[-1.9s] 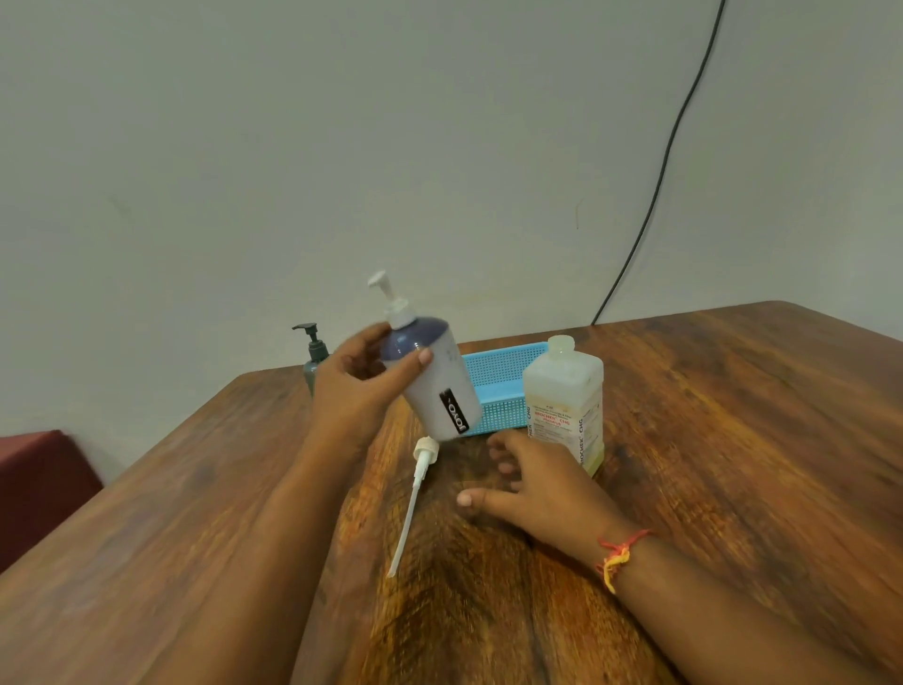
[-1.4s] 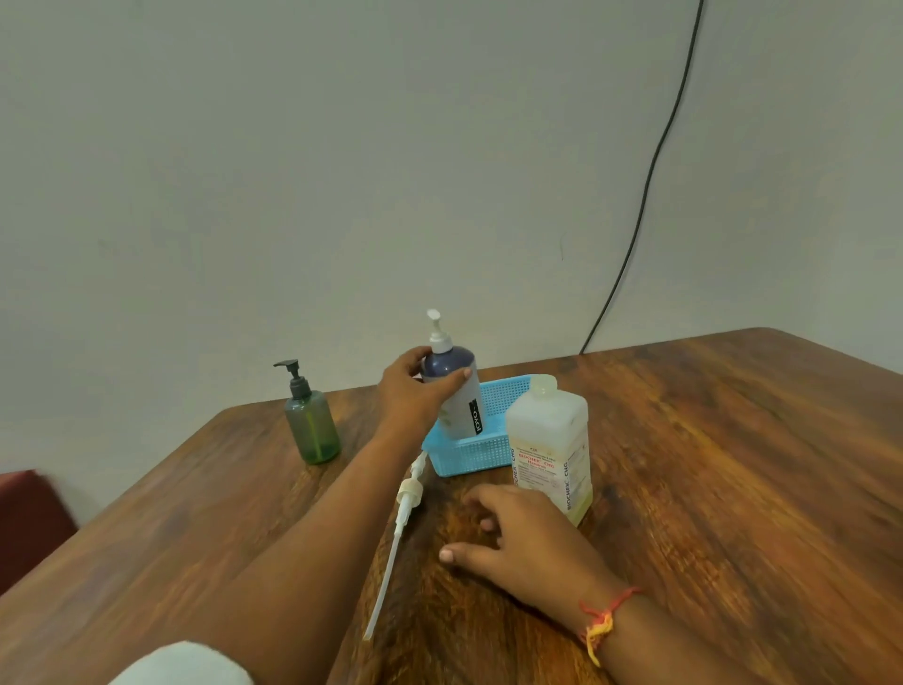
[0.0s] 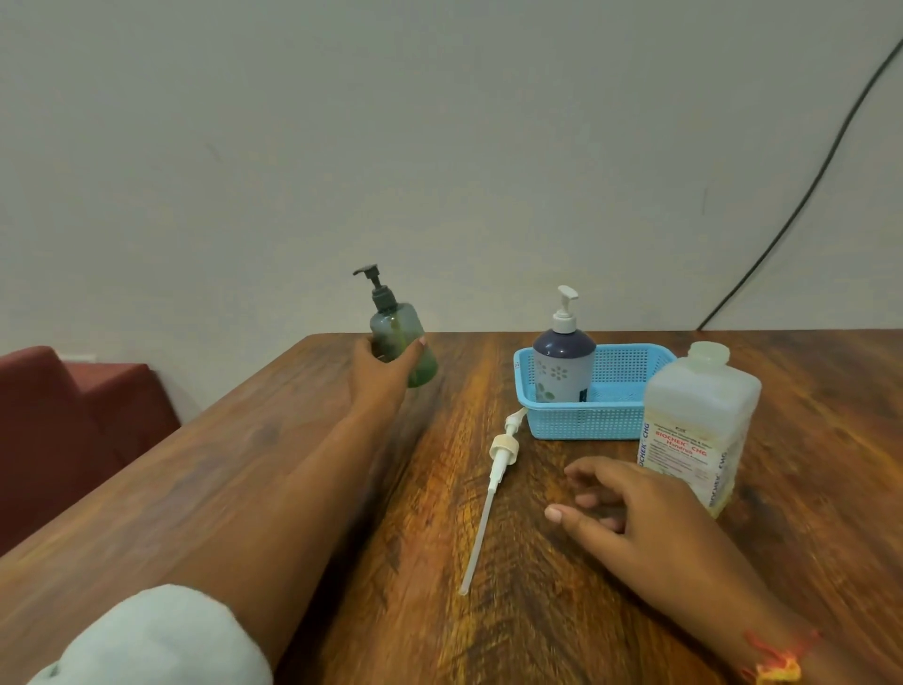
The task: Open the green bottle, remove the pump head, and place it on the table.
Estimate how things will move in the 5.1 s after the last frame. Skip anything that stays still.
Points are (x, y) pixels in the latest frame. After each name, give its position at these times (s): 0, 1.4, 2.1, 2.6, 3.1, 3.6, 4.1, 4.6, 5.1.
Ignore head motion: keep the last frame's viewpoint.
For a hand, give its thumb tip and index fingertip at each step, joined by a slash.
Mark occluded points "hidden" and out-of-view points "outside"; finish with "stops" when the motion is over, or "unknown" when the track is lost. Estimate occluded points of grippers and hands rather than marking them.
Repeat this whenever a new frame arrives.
green translucent bottle: (404, 343) (711, 560) (671, 549) (662, 555) (663, 557) (626, 525) (612, 534) (625, 544) (677, 575)
dark green pump head with yellow tube: (382, 295) (584, 412) (577, 414) (575, 413) (580, 392) (415, 295) (457, 410) (463, 445) (466, 449)
left hand: (422, 340)/(387, 332) (581, 434)/(576, 406) (585, 436)/(558, 398) (595, 438)/(557, 392) (573, 414)/(556, 386) (421, 308)/(428, 300) (465, 431)/(447, 424) (472, 460)/(449, 449) (548, 442)/(537, 414)
right hand: (548, 512)/(555, 464) (548, 528)/(584, 427) (545, 529)/(582, 431) (544, 528)/(581, 432) (543, 530)/(584, 428) (540, 529)/(575, 418) (542, 530)/(580, 419) (539, 526)/(584, 412) (540, 512)/(591, 395)

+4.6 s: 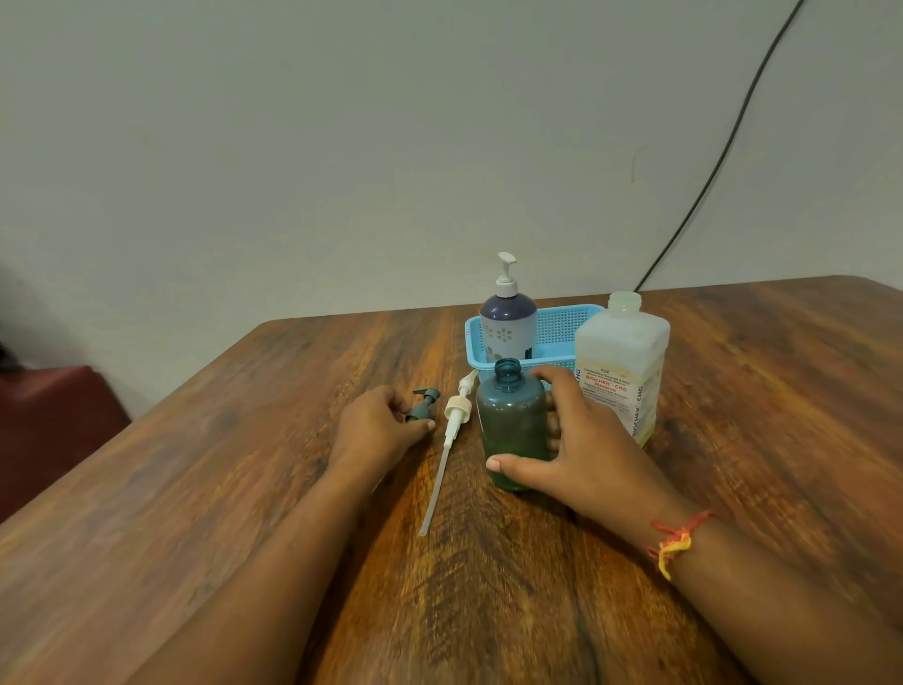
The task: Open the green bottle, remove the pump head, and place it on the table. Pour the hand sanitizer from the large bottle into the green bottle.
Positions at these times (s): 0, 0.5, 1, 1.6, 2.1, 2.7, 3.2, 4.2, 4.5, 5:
large hand sanitizer bottle: (619, 370) (619, 370) (617, 377) (603, 349) (604, 354) (625, 343) (630, 338) (636, 329) stops
left hand: (430, 422)/(408, 413) (488, 389)/(481, 367) (546, 442)/(505, 362) (538, 429)/(500, 359) (536, 429)/(506, 354) (542, 438)/(514, 354) (546, 441)/(520, 359) stops
right hand: (486, 465)/(523, 363) (485, 451)/(528, 347) (584, 349)/(667, 302) (575, 389)/(620, 315) (597, 390)/(608, 306) (625, 375)/(605, 299) (637, 378)/(605, 298) (643, 375)/(601, 293) stops

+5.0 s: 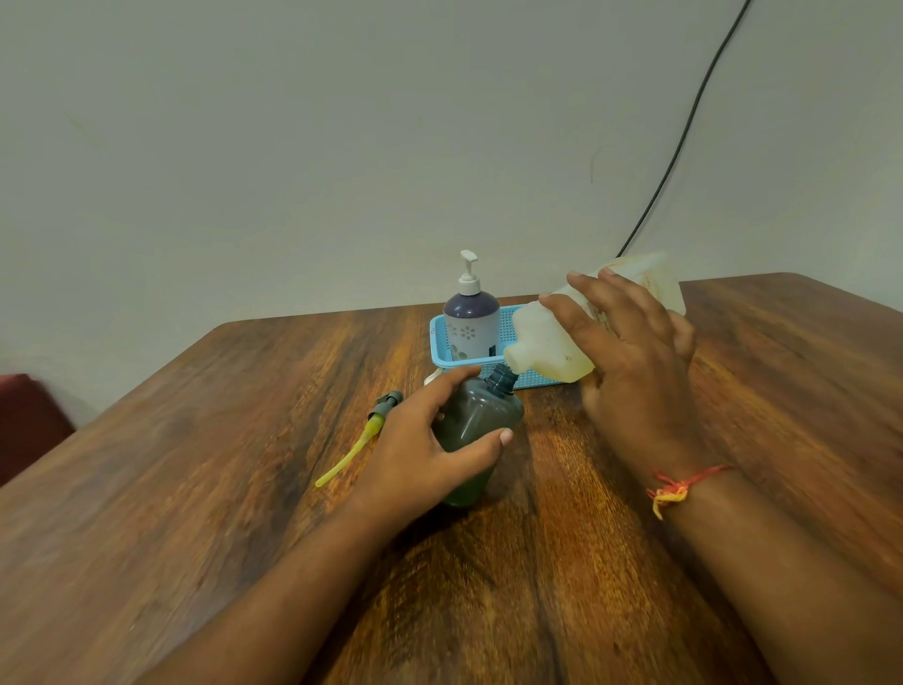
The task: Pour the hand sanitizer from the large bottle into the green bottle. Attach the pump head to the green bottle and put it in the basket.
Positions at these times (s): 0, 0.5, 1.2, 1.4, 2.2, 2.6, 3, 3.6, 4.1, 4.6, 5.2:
large hand sanitizer bottle: (594, 321) (595, 318) (595, 312) (597, 310) (595, 292) (595, 289) (595, 286) (565, 338) (585, 368) (583, 355) (583, 355)
left hand: (501, 435)/(480, 360) (504, 435)/(480, 361) (504, 437)/(480, 360) (506, 440)/(482, 361) (505, 440)/(482, 363) (507, 439)/(482, 363) (505, 440)/(481, 363) (512, 429)/(476, 356) (513, 439)/(477, 364) (515, 430)/(481, 366) (393, 423)/(372, 408)
right hand: (602, 370)/(554, 289) (602, 366)/(553, 291) (597, 359)/(550, 289) (595, 354)/(547, 289) (578, 328)/(540, 289) (574, 324)/(539, 291) (570, 325)/(535, 291) (569, 372)/(570, 291) (561, 370)/(614, 316) (574, 325)/(639, 289) (464, 430)/(498, 344)

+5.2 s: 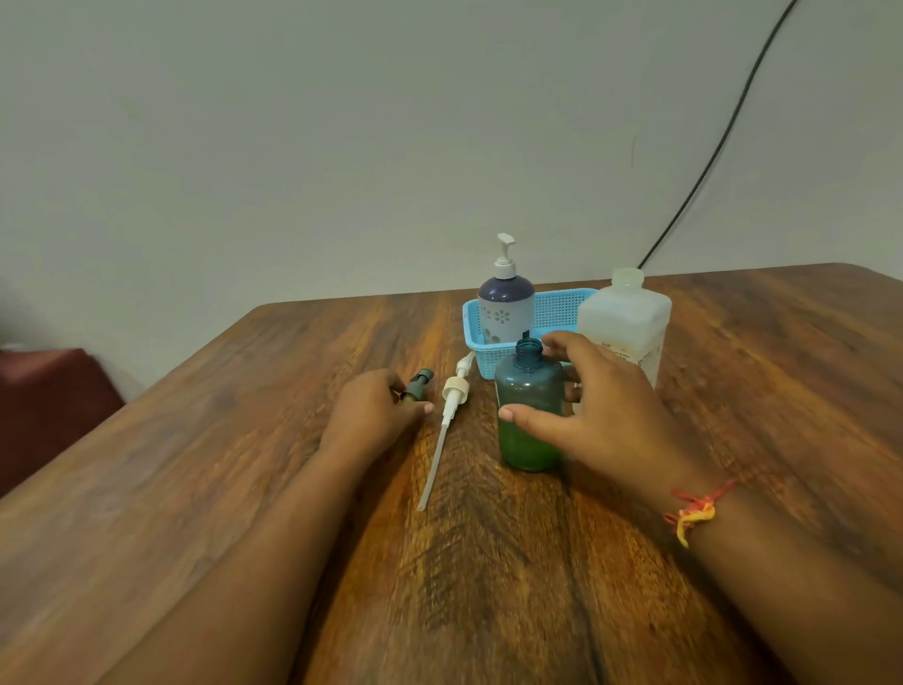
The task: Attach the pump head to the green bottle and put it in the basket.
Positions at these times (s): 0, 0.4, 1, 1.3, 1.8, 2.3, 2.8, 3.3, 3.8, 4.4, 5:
dark green pump head with yellow tube: (416, 387) (400, 306) (379, 266) (399, 271) (507, 330) (517, 342) (518, 339) (523, 338) (524, 347) (520, 338) (527, 339)
left hand: (427, 403)/(406, 388) (406, 320)/(402, 315) (398, 274)/(403, 271) (422, 285)/(424, 276) (514, 359)/(519, 324) (506, 361)/(507, 321) (517, 354)/(506, 312) (516, 354)/(499, 299) (509, 352)/(504, 305) (535, 354)/(523, 319) (526, 354)/(535, 336)
right hand: (501, 409)/(537, 326) (501, 410)/(535, 334) (493, 415)/(523, 330) (490, 420)/(519, 334) (494, 415)/(519, 336) (501, 410)/(524, 335) (502, 409)/(526, 339) (508, 408)/(526, 339) (508, 408)/(527, 336) (507, 408)/(524, 339) (514, 409)/(531, 342)

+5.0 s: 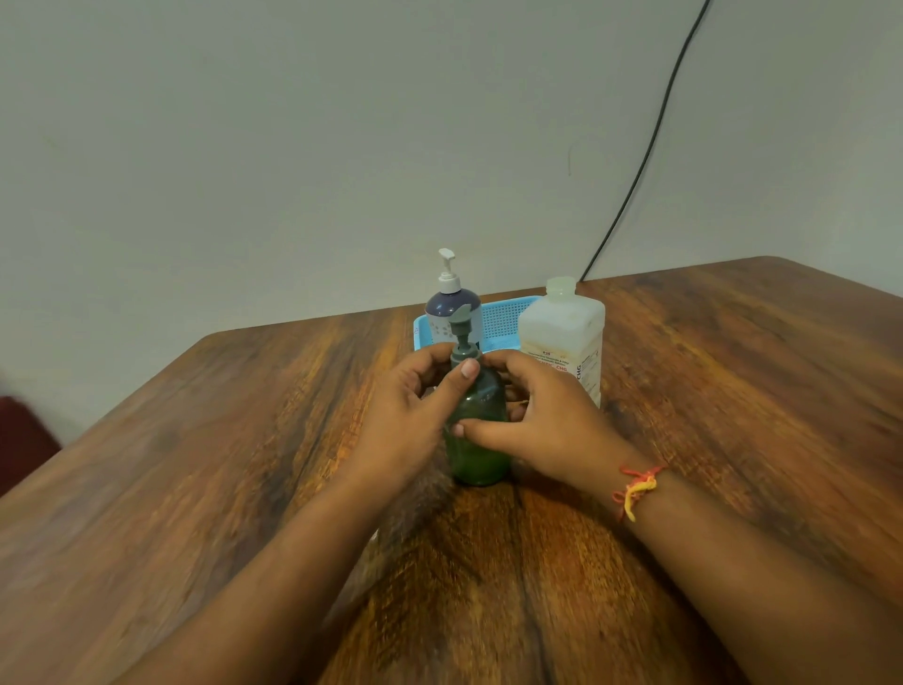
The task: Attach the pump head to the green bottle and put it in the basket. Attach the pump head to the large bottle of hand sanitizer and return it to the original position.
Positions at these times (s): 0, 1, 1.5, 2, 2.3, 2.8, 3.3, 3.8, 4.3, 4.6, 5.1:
green translucent bottle: (478, 422) (522, 280) (525, 297) (514, 306) stops
dark green pump head with yellow tube: (464, 353) (507, 233) (514, 268) stops
large hand sanitizer bottle: (563, 345) (559, 356) (563, 353) (564, 357) (530, 383) (505, 389) (516, 382) (516, 379) (520, 386) (517, 391) (510, 395)
white pump head with long tube: (368, 525) (368, 525) (368, 525) (401, 454) (416, 420) (357, 320) (338, 196) (424, 209) (508, 243) (501, 257) (490, 242)
left hand: (465, 368)/(474, 349) (513, 236)/(505, 239) (524, 274)/(506, 274) (471, 282)/(469, 280) (438, 385)/(415, 383) (343, 301)/(345, 311) (304, 204)/(318, 205) (385, 231)/(392, 233) (480, 303)/(470, 282) (483, 313)/(472, 293) (494, 288)/(499, 284)
right hand: (456, 425)/(472, 355) (530, 356)/(598, 297) (529, 353)/(596, 293) (534, 342)/(598, 289) (505, 358)/(557, 301) (479, 380)/(527, 300) (485, 381)/(530, 298) (483, 382)/(526, 296) (488, 376)/(531, 296) (490, 375)/(530, 297) (481, 384)/(513, 304)

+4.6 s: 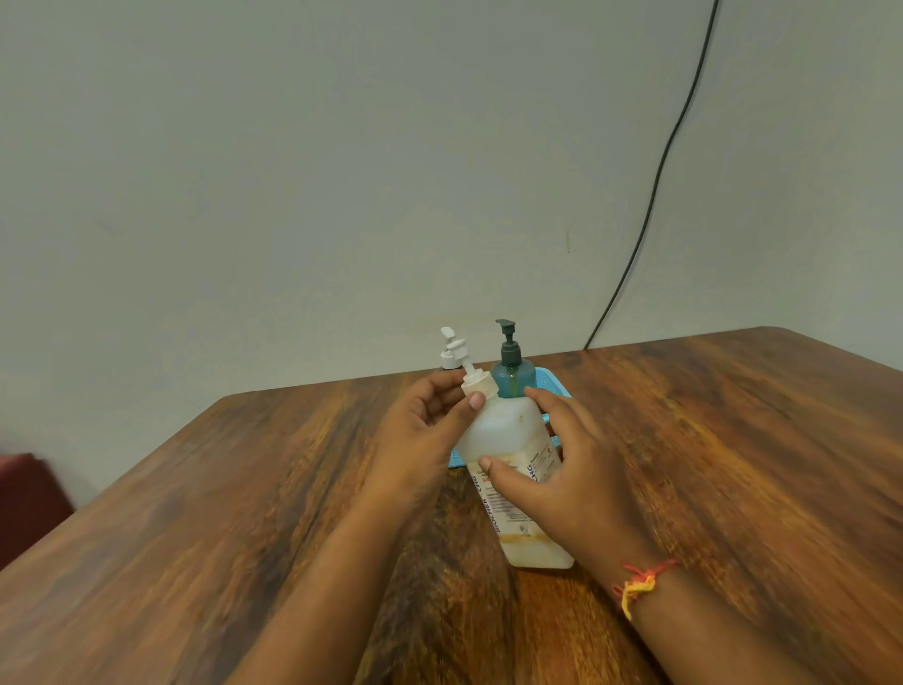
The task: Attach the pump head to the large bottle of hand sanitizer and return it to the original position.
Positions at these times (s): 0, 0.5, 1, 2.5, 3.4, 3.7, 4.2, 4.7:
large hand sanitizer bottle: (514, 477) (505, 483) (502, 483) (491, 471) (520, 461) (639, 370) (778, 345) (780, 344)
white pump head with long tube: (478, 383) (464, 381) (473, 378) (433, 378) (473, 368) (661, 279) (788, 278) (792, 279)
left hand: (480, 400)/(471, 377) (488, 379)/(496, 371) (482, 373)/(492, 366) (442, 374)/(463, 376) (458, 376)/(486, 385) (610, 412)/(594, 397) (732, 415)/(703, 391) (706, 421)/(674, 389)
right hand: (486, 461)/(526, 383) (477, 472)/(509, 391) (478, 466)/(513, 387) (506, 431)/(488, 431) (517, 455)/(510, 428) (629, 371)/(661, 354) (751, 357)/(803, 331) (751, 352)/(821, 331)

